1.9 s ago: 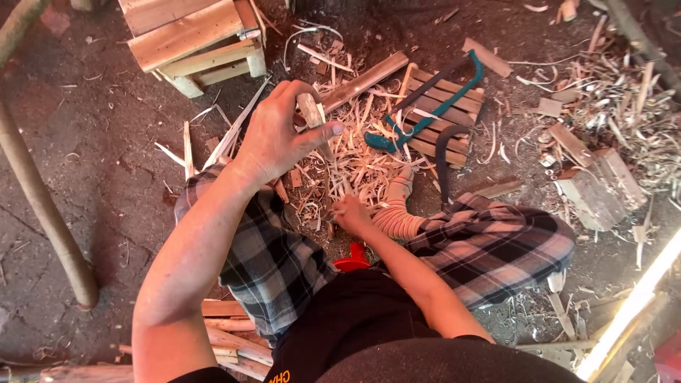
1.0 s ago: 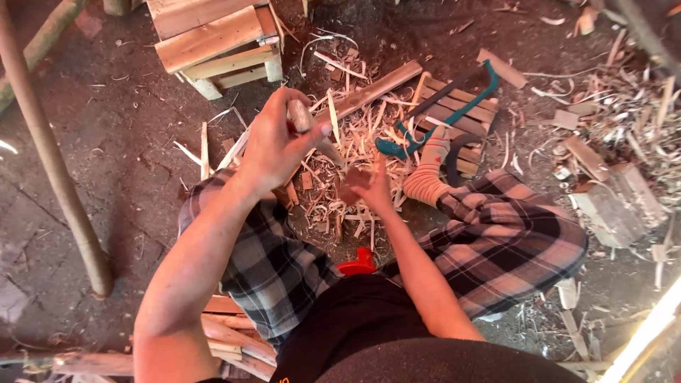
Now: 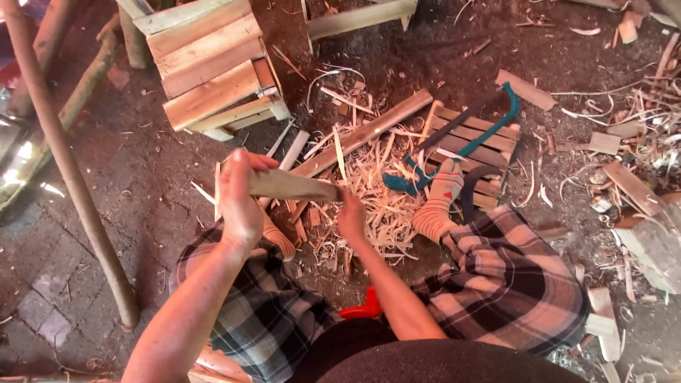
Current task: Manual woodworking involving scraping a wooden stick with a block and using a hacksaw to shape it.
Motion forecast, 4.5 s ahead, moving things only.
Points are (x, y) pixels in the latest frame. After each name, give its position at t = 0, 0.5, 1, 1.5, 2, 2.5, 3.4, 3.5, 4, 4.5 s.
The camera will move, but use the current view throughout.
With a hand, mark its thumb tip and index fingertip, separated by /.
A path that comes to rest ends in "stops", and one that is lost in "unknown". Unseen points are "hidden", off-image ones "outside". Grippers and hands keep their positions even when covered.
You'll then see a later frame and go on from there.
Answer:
flat wooden stick: (289, 186) (286, 183) (262, 185) (254, 199) (269, 206) (265, 222) (277, 209) (279, 206) (248, 189) (243, 183)
brown sandpaper piece: (339, 195) (350, 200) (302, 185) (306, 192) (311, 211) (347, 206) (351, 203) (344, 200) (328, 201) (327, 200)
left hand: (237, 152)/(262, 173) (243, 142)/(262, 152) (215, 146)/(257, 157) (189, 154)/(254, 176) (266, 153)/(262, 179) (202, 155)/(239, 191) (280, 163)/(291, 198) (265, 156)/(282, 185) (183, 131)/(203, 168) (190, 134)/(208, 149)
right hand: (344, 208)/(339, 188) (350, 209)/(352, 195) (305, 188)/(294, 159) (309, 195)/(292, 166) (308, 206)/(297, 180) (344, 217)/(346, 191) (350, 207)/(356, 194) (341, 207)/(348, 189) (336, 221)/(325, 196) (332, 219)/(325, 199)

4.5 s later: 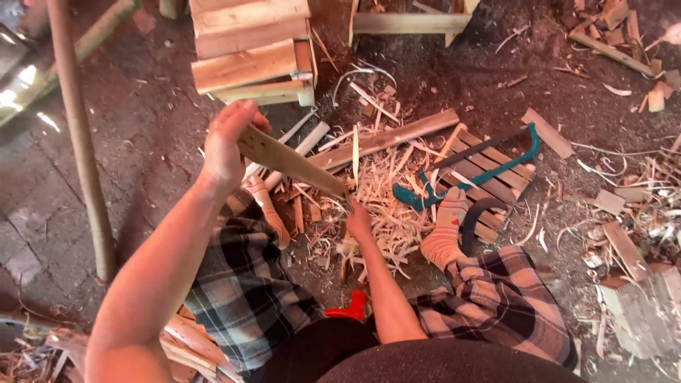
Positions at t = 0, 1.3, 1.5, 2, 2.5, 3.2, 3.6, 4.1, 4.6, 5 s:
flat wooden stick: (289, 162) (278, 167) (290, 172) (304, 176) (295, 172) (283, 167) (277, 169) (270, 173) (275, 170) (275, 168)
brown sandpaper piece: (348, 197) (347, 195) (347, 195) (352, 197) (343, 190) (337, 192) (334, 192) (340, 199) (335, 194) (341, 191)
left hand: (253, 103)/(264, 121) (227, 110)/(244, 135) (244, 114)/(263, 141) (266, 122)/(272, 153) (263, 127)/(267, 157) (222, 114)/(258, 143) (214, 110)/(231, 141) (179, 126)/(216, 142) (209, 118)/(225, 139) (176, 116)/(225, 131)
right hand: (350, 216)/(346, 195) (309, 173)/(294, 173) (342, 209)/(346, 188) (356, 205)/(352, 185) (340, 202)/(343, 176) (312, 185)/(310, 175) (338, 212)/(336, 189) (344, 217)/(339, 196) (336, 211)/(332, 189) (341, 193)/(341, 187)

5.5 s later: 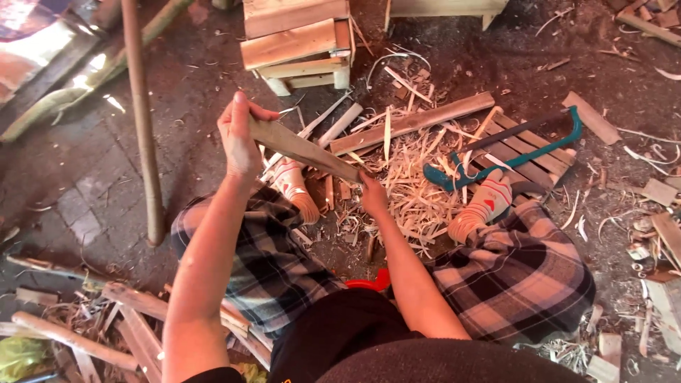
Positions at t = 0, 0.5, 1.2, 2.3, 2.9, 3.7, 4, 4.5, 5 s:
flat wooden stick: (302, 150) (330, 157) (331, 128) (389, 145) (379, 152) (309, 163) (309, 155) (302, 144) (299, 138)
brown sandpaper piece: (361, 177) (366, 184) (348, 157) (383, 175) (406, 171) (335, 188) (349, 202) (344, 161) (357, 170)
left hand: (238, 93)/(263, 117) (289, 94)/(309, 119) (349, 76)/(337, 84) (393, 112)/(401, 107) (295, 146)/(282, 135) (259, 140)/(262, 137) (279, 129)/(276, 121) (290, 107)/(288, 101) (269, 89)/(267, 84)
right hand: (365, 186)/(361, 171) (363, 190)/(368, 175) (347, 157)/(348, 131) (369, 165)/(372, 168) (425, 138)/(418, 146) (346, 160)/(335, 169) (344, 199)/(350, 188) (346, 166)/(340, 150) (359, 181)/(357, 164)

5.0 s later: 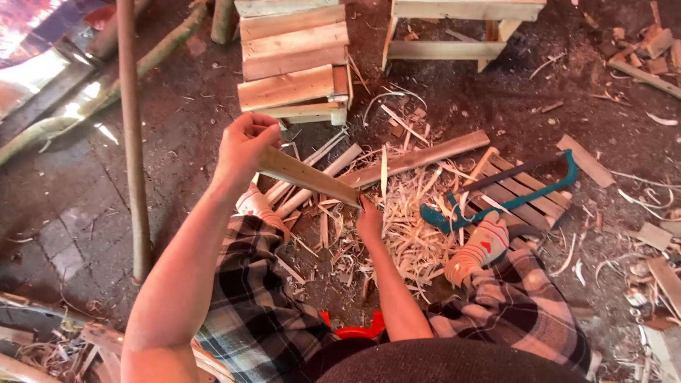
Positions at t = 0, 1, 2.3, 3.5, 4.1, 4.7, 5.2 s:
flat wooden stick: (308, 177) (314, 182) (323, 183) (299, 182) (305, 182) (304, 181) (309, 174)
brown sandpaper piece: (360, 201) (342, 190) (371, 207) (339, 194) (357, 216) stops
left hand: (279, 130)/(278, 125) (290, 137)/(285, 131) (286, 151)/(275, 139) (277, 152)/(259, 161) (291, 173)/(279, 134) (284, 163)/(281, 151) (288, 152)/(283, 140)
right hand: (362, 212)/(360, 195) (341, 194)/(336, 180) (369, 220)/(370, 203) (339, 195)/(337, 183) (353, 214)/(354, 209) (360, 211)/(361, 200) (356, 217)/(357, 207)

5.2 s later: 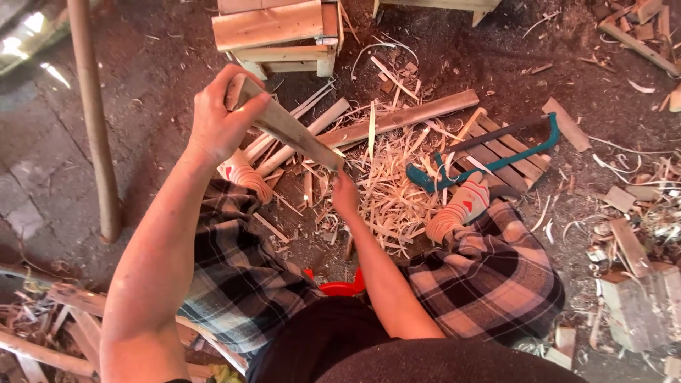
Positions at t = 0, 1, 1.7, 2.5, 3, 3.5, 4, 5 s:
flat wooden stick: (287, 128) (282, 122) (286, 129) (277, 137) (280, 142) (274, 152) (254, 153) (276, 159)
brown sandpaper piece: (338, 173) (308, 147) (332, 170) (327, 164) (333, 179) (339, 182) (331, 179) (341, 193)
left hand: (263, 100)/(258, 86) (266, 93)/(263, 80) (242, 68)/(270, 88) (244, 104)/(251, 106) (248, 84)/(247, 97) (240, 110)/(242, 102) (222, 132)/(222, 106) (269, 143)/(274, 117)
right hand: (337, 179)/(339, 168) (306, 155)/(307, 133) (330, 173)/(331, 155) (324, 169)/(324, 151) (331, 184)/(330, 169) (342, 191)/(338, 177) (335, 187)/(328, 170) (341, 191)/(347, 188)

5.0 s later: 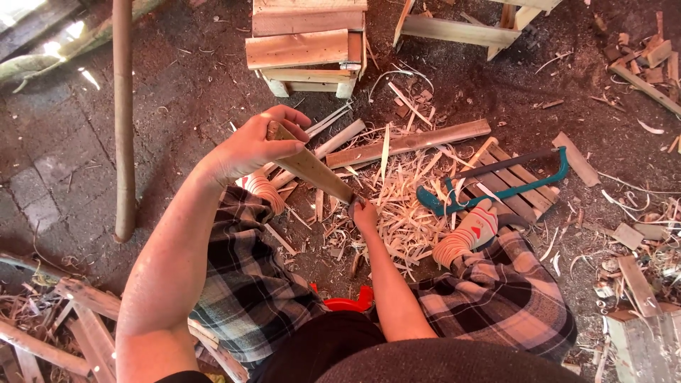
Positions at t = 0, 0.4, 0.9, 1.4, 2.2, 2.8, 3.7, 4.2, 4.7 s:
flat wooden stick: (308, 166) (309, 164) (310, 165) (308, 165) (315, 166) (312, 149) (298, 162) (294, 159) (289, 147)
brown sandpaper piece: (354, 205) (356, 203) (357, 202) (357, 201) (360, 195) (343, 184) (362, 194) (335, 180) (317, 167)
left hand: (304, 150)/(309, 126) (305, 147)/(309, 125) (305, 146)/(308, 124) (301, 147)/(304, 125) (307, 143)/(311, 124) (316, 122)/(314, 110) (296, 109)/(289, 101) (304, 106)/(293, 128) (287, 77)/(287, 108)
right hand: (355, 203)/(360, 201) (352, 204)/(358, 203) (350, 205)/(355, 206) (352, 204)/(355, 205) (355, 198)/(362, 192) (340, 186)/(339, 167) (353, 195)/(358, 189) (327, 181)/(324, 161) (314, 176)/(318, 148)

